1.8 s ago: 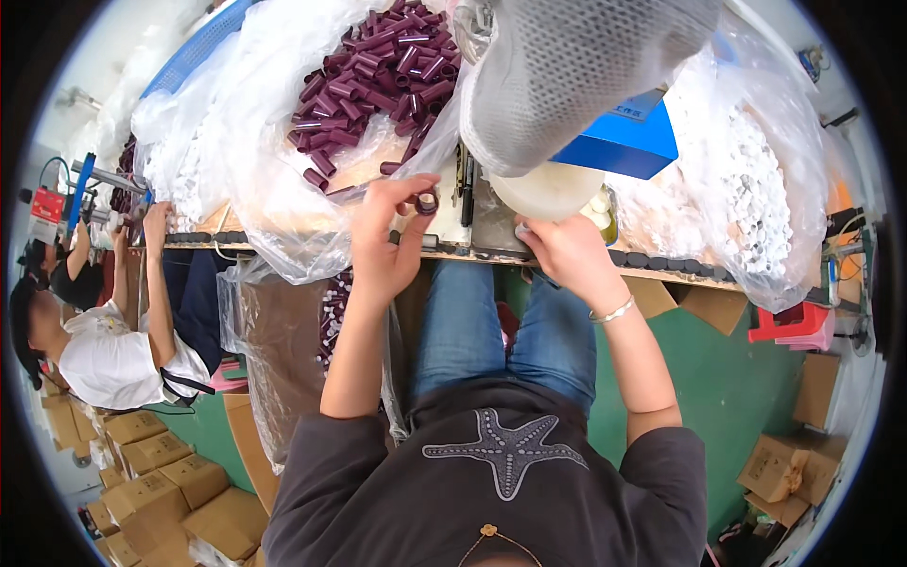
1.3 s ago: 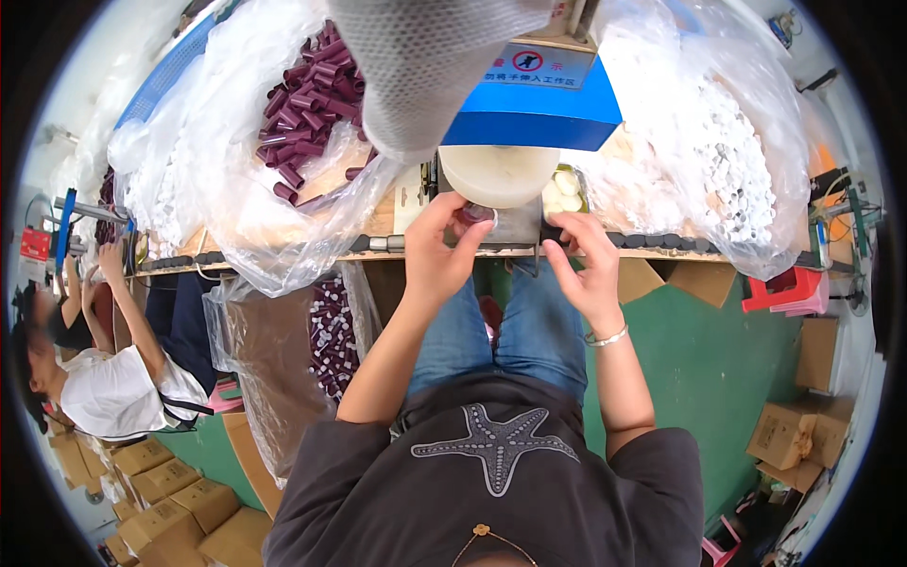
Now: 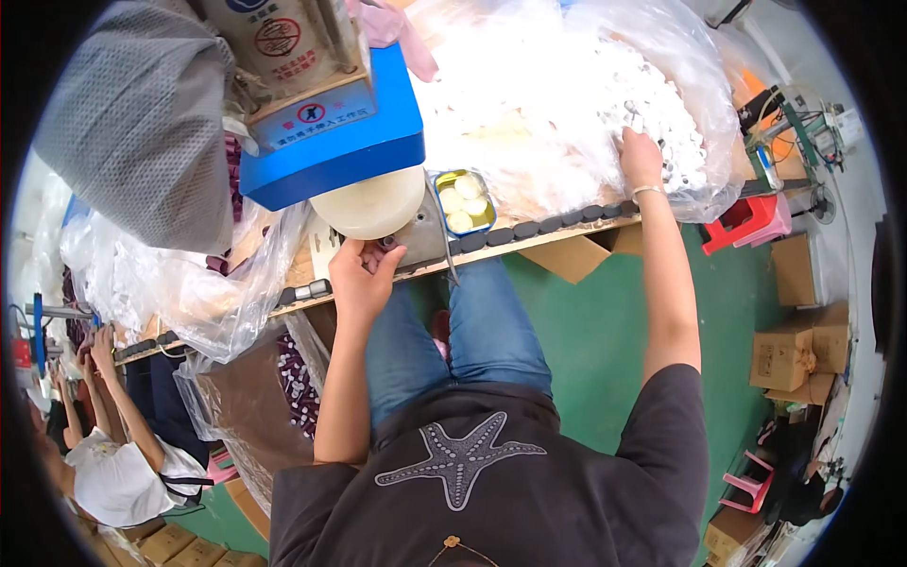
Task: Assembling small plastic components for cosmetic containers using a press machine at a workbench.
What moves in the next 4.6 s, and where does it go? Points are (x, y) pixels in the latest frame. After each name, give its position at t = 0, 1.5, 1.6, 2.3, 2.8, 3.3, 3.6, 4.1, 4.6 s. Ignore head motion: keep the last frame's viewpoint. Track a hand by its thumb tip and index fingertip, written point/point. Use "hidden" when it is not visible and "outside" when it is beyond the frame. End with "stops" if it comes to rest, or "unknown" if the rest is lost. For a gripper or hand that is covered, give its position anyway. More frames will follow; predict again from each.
purple plastic tube: (383, 245) (392, 245) (394, 243) (396, 246) (396, 243) (339, 301) hidden hidden hidden
white plastic collar: hidden (469, 192) (453, 198) (392, 238) (396, 236) (344, 285) hidden hidden hidden
white plastic insert: hidden hidden hidden hidden (510, 108) (464, 164) (392, 245) stops
left hand: (398, 248)/(384, 238) (407, 248)/(396, 236) (406, 247)/(395, 235) (403, 261)/(388, 235) (387, 259)/(368, 236) (349, 309)/(336, 291) (290, 403)/(282, 404) (274, 238)/(274, 218) (278, 262)/(264, 236)
right hand: (620, 146)/(627, 145) (477, 196)/(473, 189) (460, 200)/(454, 187) (413, 252)/(413, 229) (500, 117)/(507, 106) (466, 165)/(462, 153) (399, 248)/(397, 239) (457, 247)/(450, 222) (626, 131)/(628, 121)

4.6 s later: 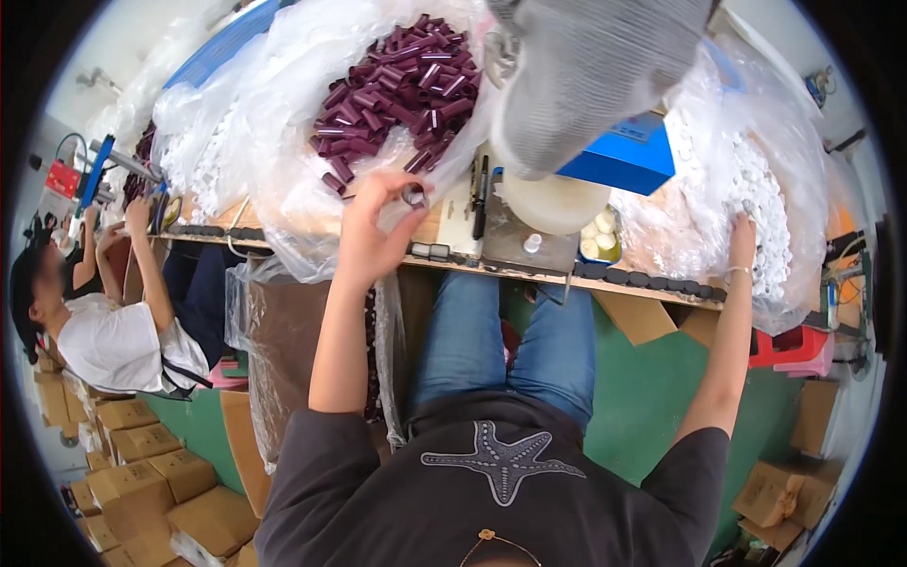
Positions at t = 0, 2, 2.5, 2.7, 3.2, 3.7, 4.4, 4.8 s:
purple plastic tube: (414, 196) (530, 242) (530, 246) (529, 245) (525, 242) hidden hidden hidden
white plastic collar: hidden (562, 238) (532, 238) (530, 238) (527, 236) hidden hidden hidden
white plastic insert: hidden hidden hidden hidden hidden (619, 223) (530, 247) (526, 244)
purple plastic tube: hidden hidden hidden hidden (416, 164) (416, 164) (401, 174) (491, 235)
left hand: (416, 211)/(417, 181) (532, 251)/(535, 229) (526, 255)/(526, 227) (506, 266)/(495, 230) (531, 246)/(527, 223) (349, 323)/(338, 315) (401, 187)/(400, 161) (487, 250)/(485, 223)
right hand: (732, 224)/(736, 215) (575, 237)/(581, 218) (538, 259)/(546, 234) (600, 257)/(610, 231) (628, 166)/(638, 166) (621, 224)/(619, 209) (531, 255)/(529, 240) (589, 284)/(597, 260)

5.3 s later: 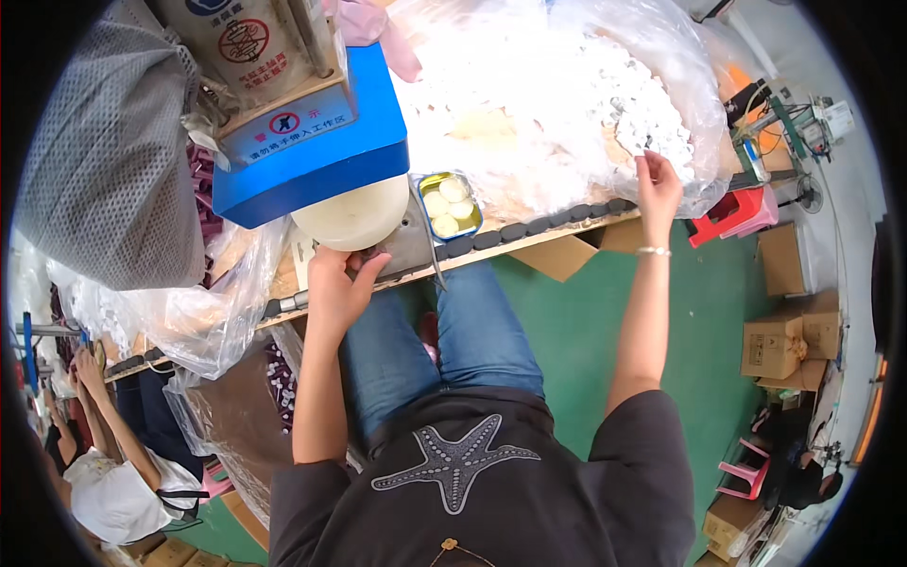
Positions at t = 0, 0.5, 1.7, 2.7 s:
purple plastic tube: (361, 257) (322, 262) (363, 254) (272, 272)
left hand: (376, 256)/(368, 242) (340, 262)/(324, 241) (382, 252)/(370, 230) (289, 268)/(274, 256)
right hand: (637, 159)/(641, 153) (629, 156)/(632, 150) (464, 243)/(459, 215) (459, 243)/(455, 243)

